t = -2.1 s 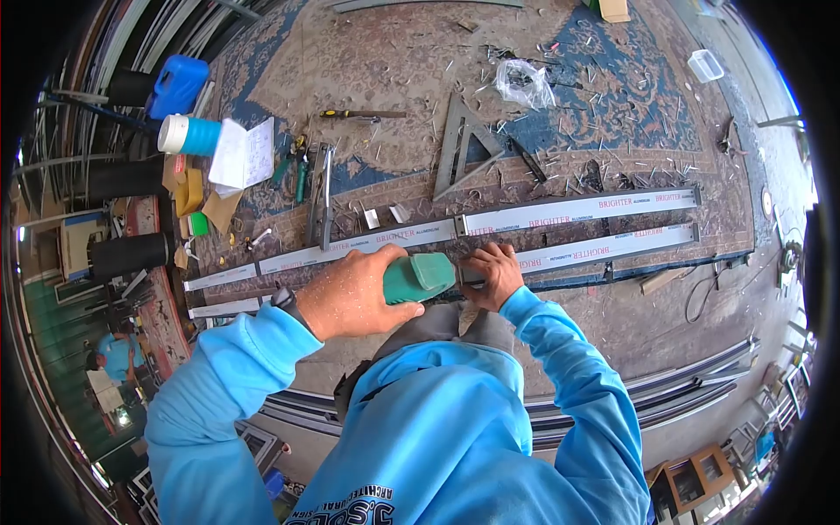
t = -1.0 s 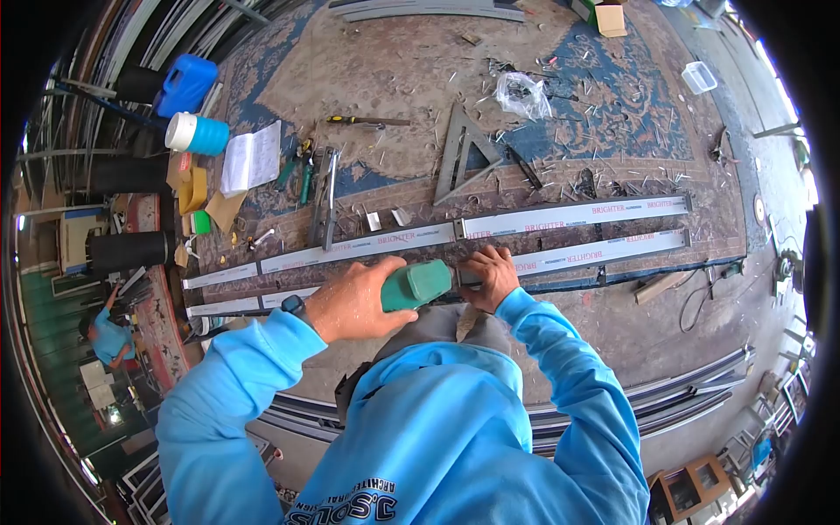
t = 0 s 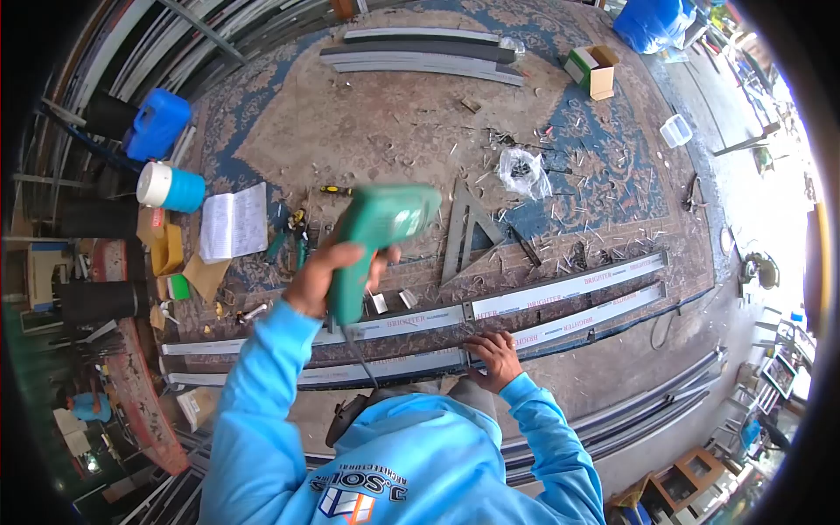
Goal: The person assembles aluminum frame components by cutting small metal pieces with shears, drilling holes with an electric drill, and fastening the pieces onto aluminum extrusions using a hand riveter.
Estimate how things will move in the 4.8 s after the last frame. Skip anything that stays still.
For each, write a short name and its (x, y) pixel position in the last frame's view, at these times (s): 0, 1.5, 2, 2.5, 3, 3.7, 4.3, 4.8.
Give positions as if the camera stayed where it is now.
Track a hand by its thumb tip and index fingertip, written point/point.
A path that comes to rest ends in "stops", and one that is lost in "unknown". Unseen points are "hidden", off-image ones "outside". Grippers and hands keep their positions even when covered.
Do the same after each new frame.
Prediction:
green electric drill: (381, 226) (437, 177) stops
metal hand riveter: hidden (260, 347) (307, 359) (397, 374) (434, 409) (416, 420) (404, 393) (442, 372)
left hand: (355, 249)/(390, 222) (266, 361)/(259, 365) (311, 369)/(305, 361) (396, 384)/(390, 376) (436, 415)/(431, 398) (419, 443)/(425, 402) (416, 395)/(409, 382) (448, 385)/(432, 364)
right hand: (473, 369)/(468, 343) (532, 161)/(534, 154) (339, 297)/(335, 293) (386, 329)/(384, 322) (466, 378)/(460, 373) (445, 437)/(457, 420) (472, 358)/(474, 347) (469, 356)/(475, 338)

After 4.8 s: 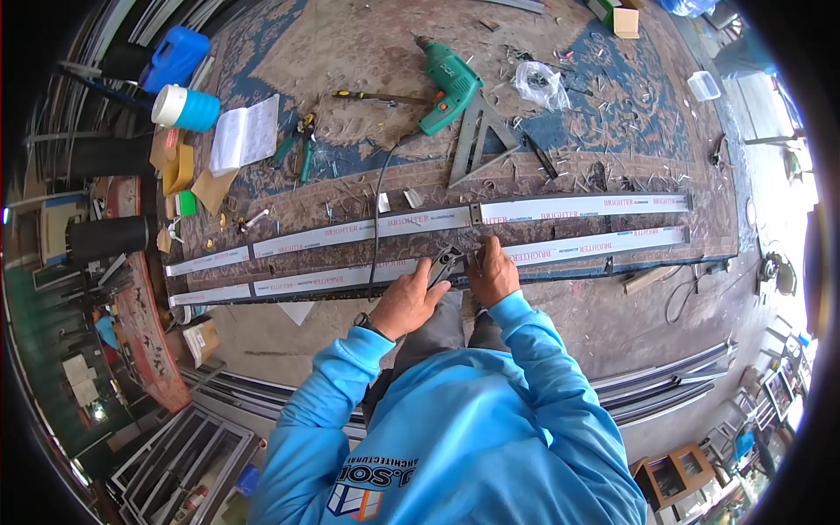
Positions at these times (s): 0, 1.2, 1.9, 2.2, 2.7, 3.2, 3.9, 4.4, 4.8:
metal hand riveter: (440, 269) (433, 287) (425, 289) (426, 290) (430, 270) (412, 208) (552, 157) (571, 144) (595, 130)
left hand: (446, 286)/(430, 262) (429, 308)/(417, 271) (418, 326)/(405, 302) (415, 333)/(400, 301) (417, 318)/(406, 295) (347, 233)/(347, 220) (314, 133)/(368, 111) (476, 105)/(442, 68) (464, 89)/(436, 47)
right hand: (473, 263)/(481, 241) (470, 252)/(442, 260) (470, 242)/(450, 258) (468, 244)/(447, 256) (468, 238)/(436, 244) (468, 161)/(451, 169) (631, 124)/(608, 134) (593, 120)/(594, 107) (610, 121)/(620, 125)

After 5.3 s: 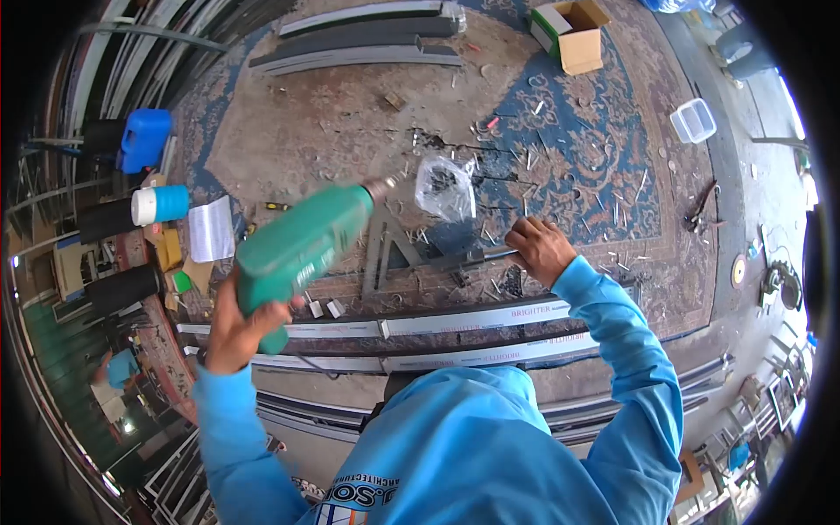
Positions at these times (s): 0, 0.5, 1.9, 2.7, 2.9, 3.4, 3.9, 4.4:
green electric drill: (299, 249) (437, 281) (417, 308) (429, 292) (432, 288) (436, 281) (415, 301) (462, 322)
metal hand riveter: (483, 260) (519, 253) (524, 250) (533, 238) (536, 234) (541, 228) (495, 258) (494, 256)
left hand: (283, 307)/(283, 253) (445, 339)/(448, 271) (407, 381)/(390, 326) unknown
right hand: (509, 261)/(511, 243) (545, 266)/(546, 247) (526, 273)/(526, 248) unknown

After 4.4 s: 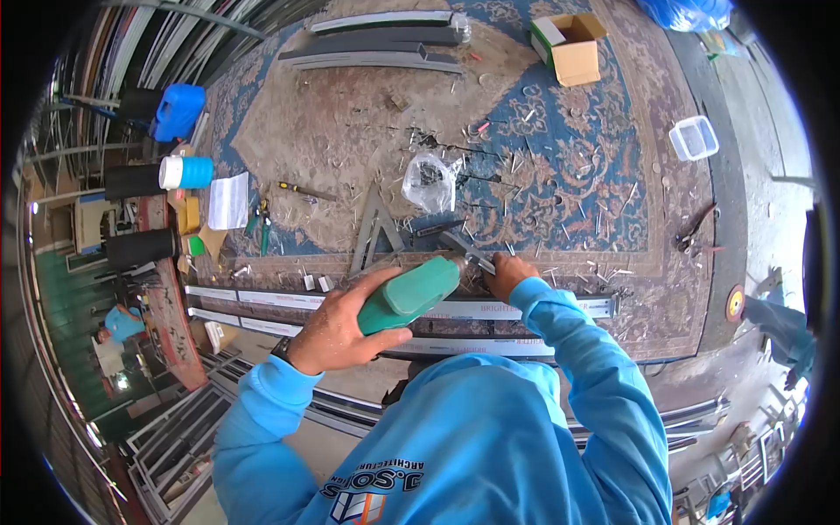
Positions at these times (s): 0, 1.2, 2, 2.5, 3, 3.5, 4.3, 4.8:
green electric drill: (411, 294) (431, 284) stops
left hand: (404, 336)/(396, 271) (427, 323)/(425, 258) (428, 320)/(424, 259) (428, 316)/(422, 261) (431, 312)/(422, 260) (430, 310)/(420, 265) (434, 306)/(421, 269) (436, 310)/(426, 270)

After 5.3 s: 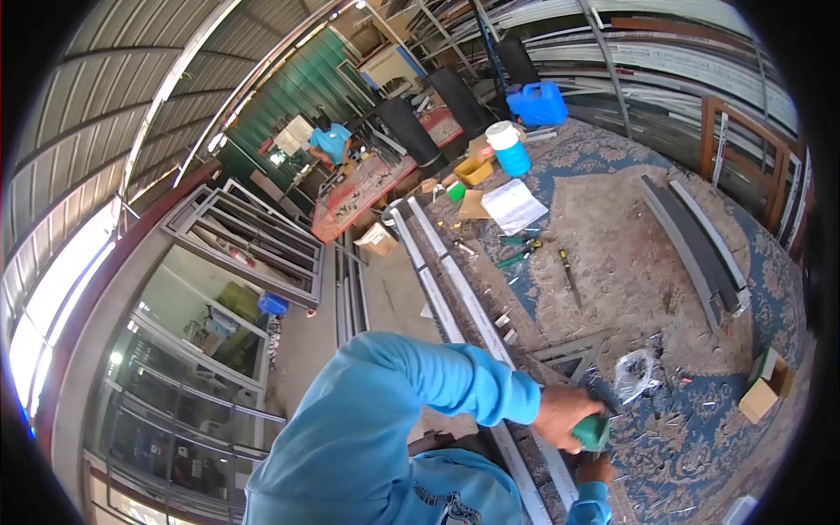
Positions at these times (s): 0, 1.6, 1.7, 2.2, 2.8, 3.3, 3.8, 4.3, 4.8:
green electric drill: (591, 432) (607, 307) stops
left hand: (569, 450)/(594, 422) (554, 323)/(557, 306) (481, 322)/(484, 309) (280, 363)/(280, 350) (327, 340)/(327, 336) (348, 352)/(348, 348) (344, 337)/(345, 335) (256, 344)/(258, 333) (249, 413)/(250, 416)
right hand: (589, 453)/(598, 456) (628, 459)/(632, 454) (614, 455)/(614, 448) (322, 437)/(333, 421) (239, 365)/(241, 360) (266, 365)/(268, 358) (288, 345)/(293, 332) (261, 376)/(272, 369) (228, 497)/(223, 499)

